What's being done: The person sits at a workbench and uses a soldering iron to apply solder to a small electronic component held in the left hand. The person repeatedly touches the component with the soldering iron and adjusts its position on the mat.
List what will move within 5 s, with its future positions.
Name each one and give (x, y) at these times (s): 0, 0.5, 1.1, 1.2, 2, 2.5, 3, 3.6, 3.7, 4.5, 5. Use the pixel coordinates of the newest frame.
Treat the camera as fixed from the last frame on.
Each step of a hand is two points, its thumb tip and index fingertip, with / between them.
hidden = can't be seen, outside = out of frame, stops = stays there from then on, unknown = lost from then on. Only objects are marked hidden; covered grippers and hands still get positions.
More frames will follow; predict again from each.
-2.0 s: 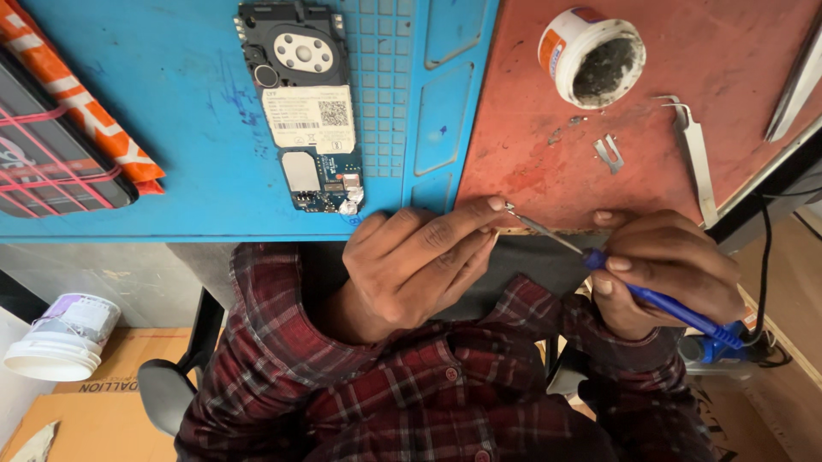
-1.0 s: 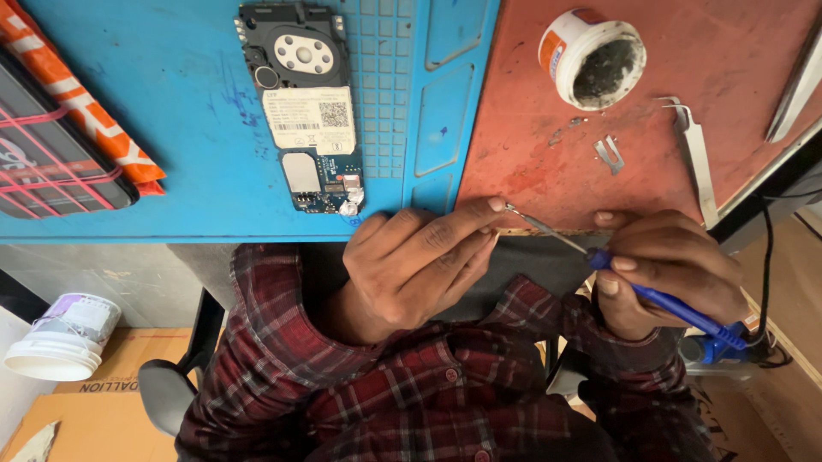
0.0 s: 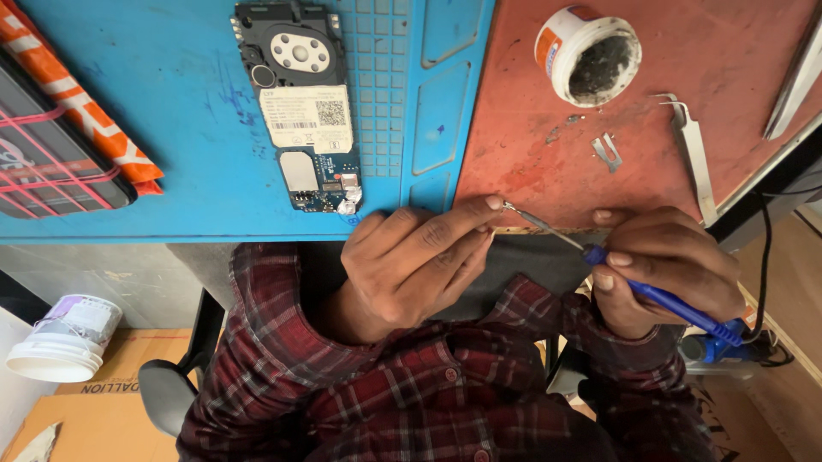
blue soldering iron: (629, 280) (635, 280) (633, 279) (633, 278) (632, 278) (755, 291) (739, 270) (628, 253) (624, 260) (625, 260) (685, 306)
small forked metal strip: (608, 153) (608, 153) (608, 153) (608, 153) (608, 153) (608, 153) (608, 153) (608, 153) (608, 153) (608, 153) (618, 208)
left hand: (488, 217)/(482, 218) (486, 220)/(476, 224) (488, 220)/(477, 222) (486, 220)/(475, 224) (452, 224)/(436, 227) (448, 240)/(438, 241) (462, 277)/(448, 288) (474, 303)/(452, 321) (473, 302)/(447, 322) (457, 285)/(441, 296) (450, 283)/(437, 292)
right hand: (592, 268)/(625, 255) (597, 269)/(627, 252) (597, 267)/(630, 251) (597, 265)/(629, 252) (592, 262)/(623, 252) (715, 335)/(707, 278) (627, 228)/(696, 267) (574, 234)/(596, 254) (575, 238)/(591, 255) (538, 252)/(599, 254) (624, 256)/(647, 303)

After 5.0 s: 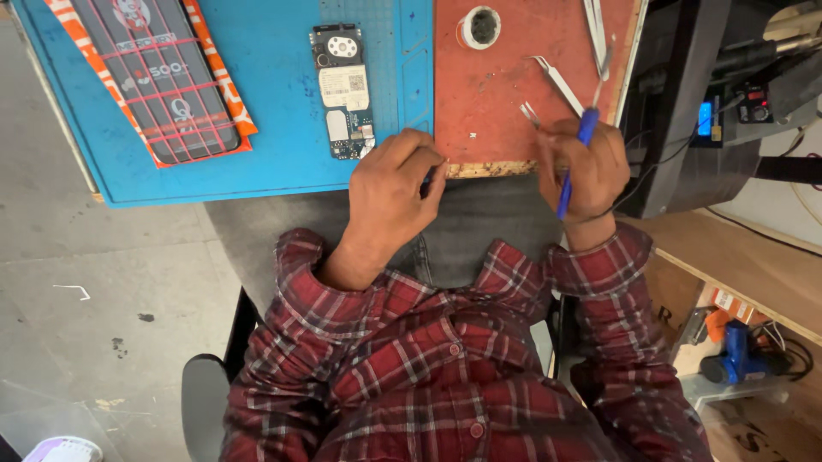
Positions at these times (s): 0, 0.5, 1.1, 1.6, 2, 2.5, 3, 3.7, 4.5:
blue soldering iron: (581, 139) (563, 109) (552, 108) (546, 110) (543, 150) (514, 171) (484, 162) stops
small forked metal strip: (530, 115) (515, 120) (515, 120) (509, 140) (505, 157) (464, 168) (447, 160) stops
left hand: (442, 166)/(434, 165) (440, 167)/(433, 167) (440, 170)/(432, 170) (437, 168)/(429, 167) (440, 169)/(429, 170) (444, 167)/(431, 170) (440, 166)/(431, 168) (419, 192)/(422, 183) (435, 177)/(428, 167)
right hand: (541, 132)/(556, 136) (529, 119)/(543, 119) (530, 127)/(534, 123) (532, 133)/(532, 124) (508, 155)/(521, 157) (475, 170)/(496, 178) (450, 164)/(468, 174) stops

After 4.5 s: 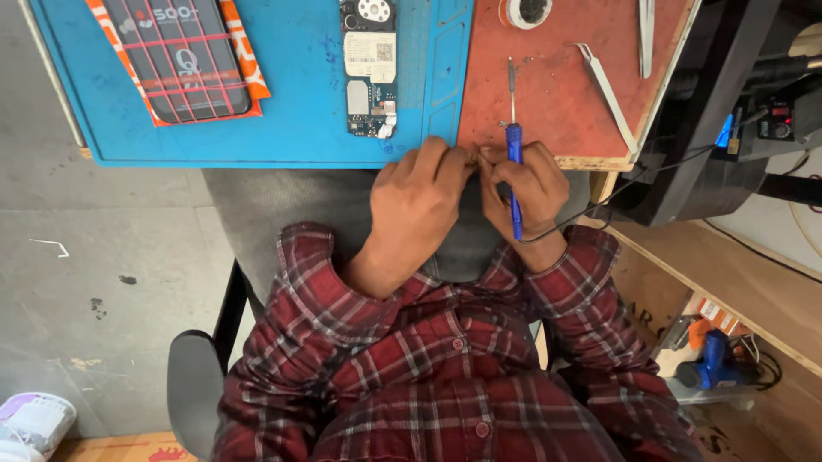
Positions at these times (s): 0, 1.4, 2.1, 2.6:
blue soldering iron: (515, 157) (476, 172) (505, 181) (567, 138)
small forked metal strip: (473, 155) hidden (445, 179) hidden
left hand: (465, 166)/(460, 156) (425, 190)/(439, 187) (409, 208)/(410, 202) (416, 211)/(413, 206)
right hand: (481, 152)/(498, 168) (457, 180)/(463, 187) (465, 177)/(484, 198) (549, 134)/(546, 140)

